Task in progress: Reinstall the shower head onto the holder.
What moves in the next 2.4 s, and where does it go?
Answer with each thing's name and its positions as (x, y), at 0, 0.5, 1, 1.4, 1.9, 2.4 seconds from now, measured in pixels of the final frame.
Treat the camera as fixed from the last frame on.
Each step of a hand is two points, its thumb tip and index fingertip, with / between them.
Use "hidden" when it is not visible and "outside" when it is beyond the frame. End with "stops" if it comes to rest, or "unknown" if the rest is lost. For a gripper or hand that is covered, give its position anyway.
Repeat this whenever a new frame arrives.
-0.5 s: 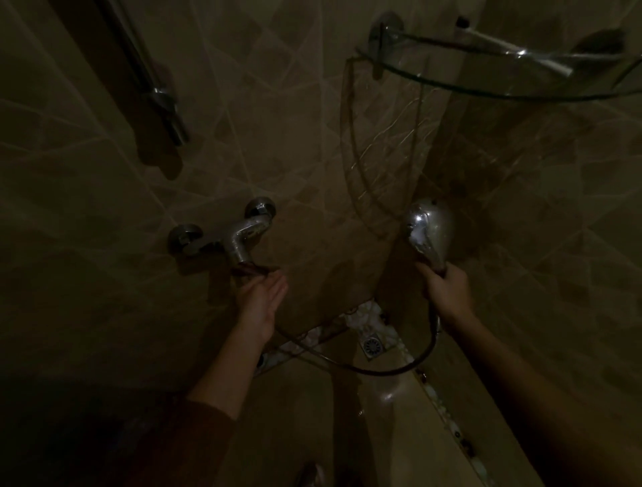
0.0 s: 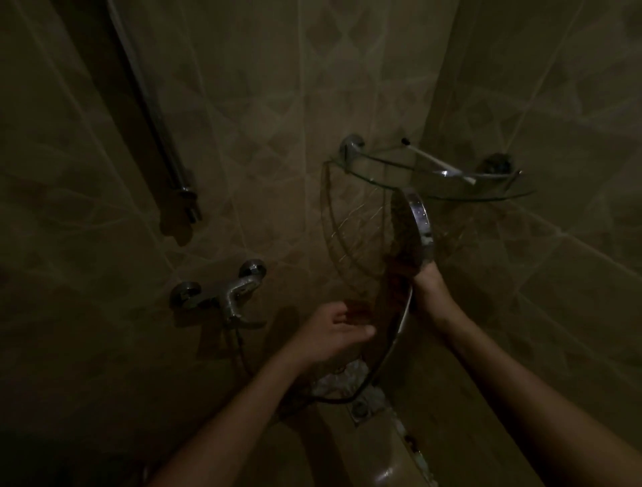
chrome handheld shower head with hose: (414, 241) (403, 16) hidden hidden hidden hidden
left hand: (369, 335)/(366, 315) (393, 215)/(401, 201) outside outside outside outside
right hand: (383, 265)/(376, 276) (364, 63)/(360, 88) unknown

